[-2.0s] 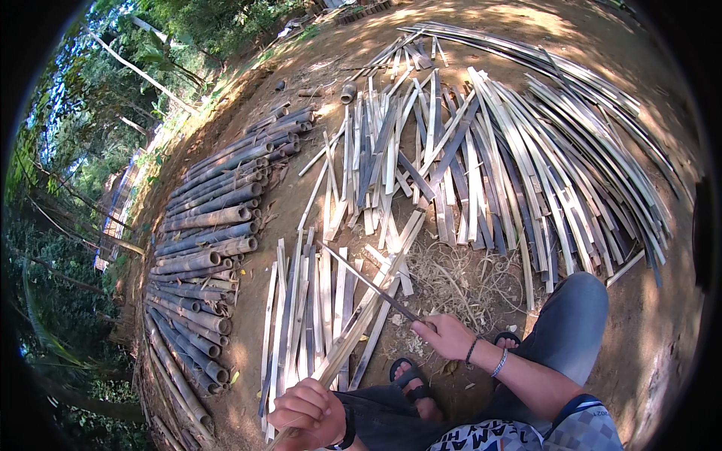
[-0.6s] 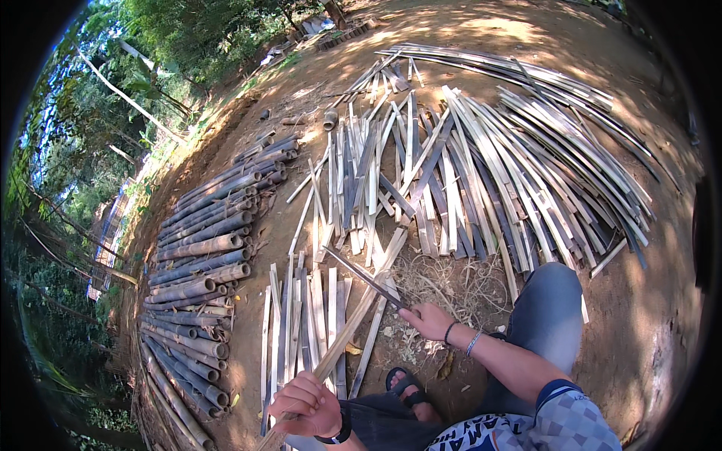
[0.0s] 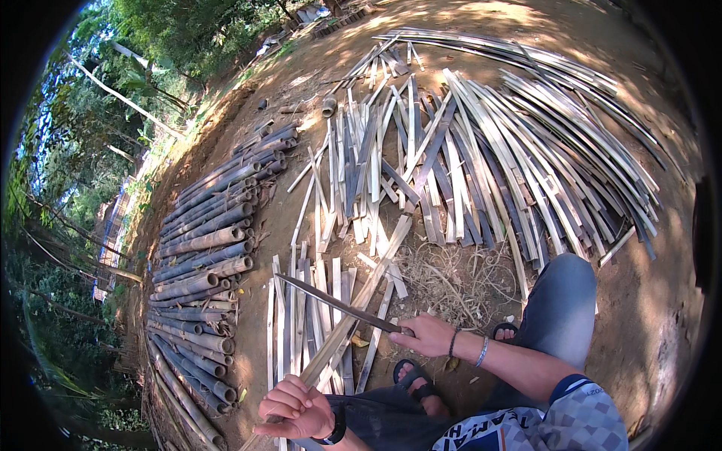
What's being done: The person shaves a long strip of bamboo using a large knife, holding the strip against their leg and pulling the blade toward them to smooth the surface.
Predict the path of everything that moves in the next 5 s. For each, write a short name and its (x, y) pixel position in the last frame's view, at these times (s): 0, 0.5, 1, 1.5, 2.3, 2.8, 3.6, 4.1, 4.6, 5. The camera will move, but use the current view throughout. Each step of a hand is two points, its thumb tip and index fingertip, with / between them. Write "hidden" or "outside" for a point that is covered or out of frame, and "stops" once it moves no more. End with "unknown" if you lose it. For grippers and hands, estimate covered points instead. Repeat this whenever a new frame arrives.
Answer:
large knife with long dark blade: (352, 311) (369, 291) (354, 309) (362, 300) (351, 312) (368, 287) (359, 303) (348, 319) (352, 325) (364, 321)
long pale bamboo strip: (342, 328) (357, 314) (354, 311) (351, 313) (350, 318) (350, 316) (351, 318) (350, 321) (332, 344) (321, 359)
left hand: (251, 430)/(294, 417) outside/(293, 433) (235, 449)/(280, 432) (235, 440)/(280, 428) (240, 445)/(288, 431) (235, 432)/(283, 432) (240, 433)/(287, 431) (244, 435)/(293, 430) (229, 450)/(276, 446) outside/(267, 450)
right hand: (390, 336)/(411, 340) (397, 329)/(411, 346) (392, 328)/(407, 339) (392, 323)/(408, 336) (392, 329)/(408, 333) (393, 315)/(411, 328) (390, 325)/(410, 334) (386, 338)/(401, 344) (391, 361)/(410, 351) (421, 346)/(419, 328)

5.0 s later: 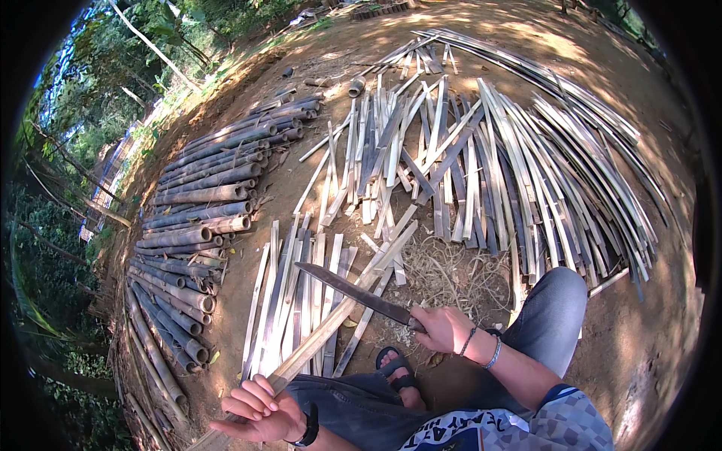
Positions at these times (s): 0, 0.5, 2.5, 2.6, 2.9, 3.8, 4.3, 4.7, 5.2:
large knife with long dark blade: (367, 298) (362, 304) (336, 327) (333, 332) (363, 304) (332, 341) (370, 296) (376, 292) (393, 275)
long pale bamboo strip: (328, 327) (329, 325) (349, 322) (349, 323) (352, 324) (352, 322) (353, 316) stops
left hand: (209, 425)/(255, 419) (207, 423)/(253, 418) outside/(282, 439) outside/(281, 439) outside/(289, 441) outside/(285, 438) (227, 444)/(276, 432) (222, 437)/(270, 428) (218, 435)/(266, 428)
right hand: (419, 333)/(419, 315) (404, 341)/(413, 327) (393, 361)/(400, 353) (392, 366)/(400, 356) (402, 353)/(408, 347) (396, 382)/(401, 367) (401, 343)/(405, 334) (401, 337)/(408, 331) (404, 318)/(413, 317)

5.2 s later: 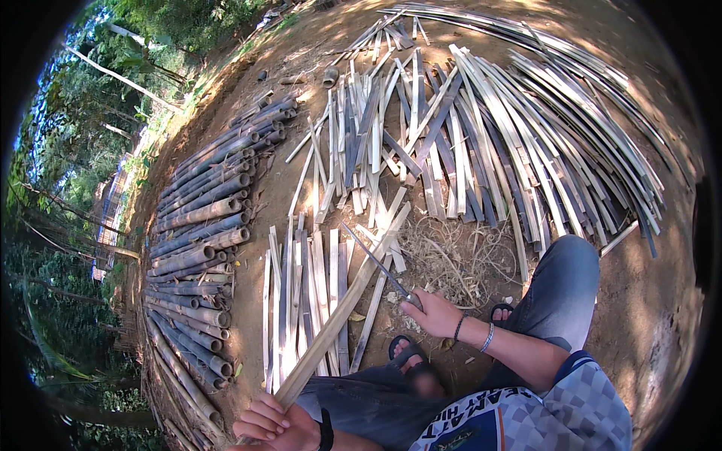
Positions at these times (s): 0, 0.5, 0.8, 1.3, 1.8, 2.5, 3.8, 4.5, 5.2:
large knife with long dark blade: (382, 268) (360, 285) (370, 264) (392, 254) (384, 250) (379, 288) (357, 286) (360, 287) (349, 289)
left hand: outside/(268, 441) outside/(269, 444) outside/(266, 441) outside/(267, 437) (222, 435)/(264, 429) outside outside/(237, 450) outside/(239, 449) outside/(236, 449)
right hand: (400, 311)/(411, 308) (401, 307)/(412, 310) (402, 292)/(414, 299) (406, 281)/(416, 289) (401, 279)/(412, 286) (396, 310)/(406, 314) (379, 317)/(394, 320) stops

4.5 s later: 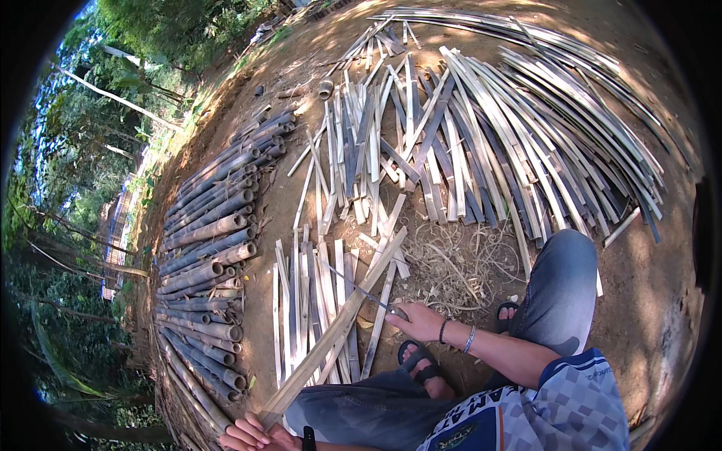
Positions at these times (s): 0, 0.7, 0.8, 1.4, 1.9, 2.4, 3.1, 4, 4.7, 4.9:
large knife with long dark blade: (367, 293) (356, 295) (377, 274) (374, 278) (375, 280) (391, 267) (405, 253) (382, 280) (404, 270) (389, 295)
long pale bamboo strip: (332, 334) (333, 334) (336, 328) (337, 327) (337, 326) (336, 326) (336, 325) (333, 356) (343, 352) (334, 354)
left hand: outside outside outside/(247, 450) outside outside outside/(245, 448) outside/(247, 449) outside outside outside
right hand: (389, 318)/(404, 320) (390, 317)/(405, 319) (394, 308)/(407, 311) (396, 305)/(409, 309) (395, 308)/(410, 311) (401, 297)/(414, 301) (410, 286)/(423, 294) (413, 307)/(428, 314) (420, 298)/(432, 307) (412, 310)/(425, 316)

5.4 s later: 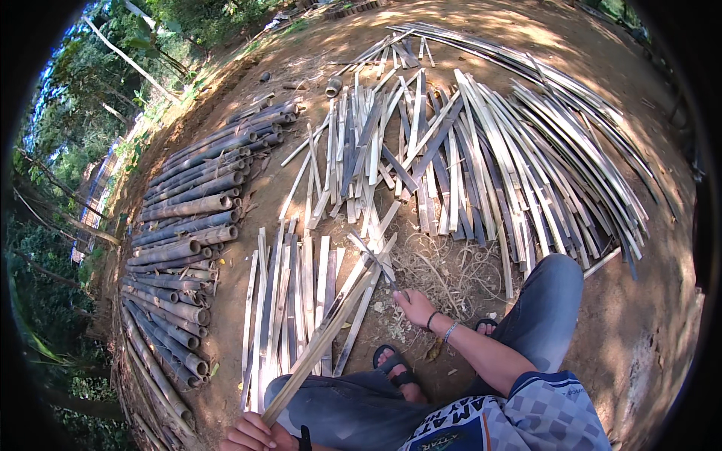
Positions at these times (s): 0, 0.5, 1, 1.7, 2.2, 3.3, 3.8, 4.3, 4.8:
large knife with long dark blade: (381, 267) (364, 287) (387, 258) (318, 317) (316, 322) (335, 308) (329, 307) (310, 327) (344, 297)
long pale bamboo strip: (327, 335) (315, 334) (318, 328) (302, 331) (297, 343) (309, 339) stops
left hand: outside outside (190, 443)/(228, 442) (173, 429)/(208, 430) (177, 434)/(214, 435) (180, 441)/(220, 441) stops
right hand: (393, 297)/(401, 307) (384, 307)/(394, 312) (396, 287)/(406, 297) (356, 344)/(368, 344) (355, 349)/(368, 347) (360, 349)/(370, 348) (359, 349)/(372, 346) (359, 355)/(370, 350) (364, 342)/(375, 341)

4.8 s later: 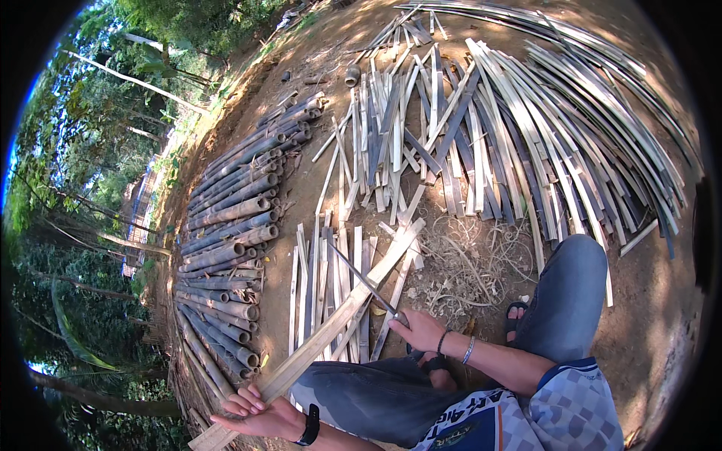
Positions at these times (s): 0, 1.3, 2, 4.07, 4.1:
large knife with long dark blade: (369, 285) (358, 322) (368, 311) (366, 313) (358, 321)
long pale bamboo strip: (329, 326) (338, 348) (335, 341) stops
left hand: (211, 415)/(244, 415) (233, 447)/(275, 435) (226, 439)/(267, 430) (218, 432)/(257, 424) (218, 432)/(258, 424)
right hand: (387, 328)/(400, 327) (402, 357)/(415, 359) (399, 352)/(410, 352) (400, 350)/(414, 346) (401, 352)/(415, 347)

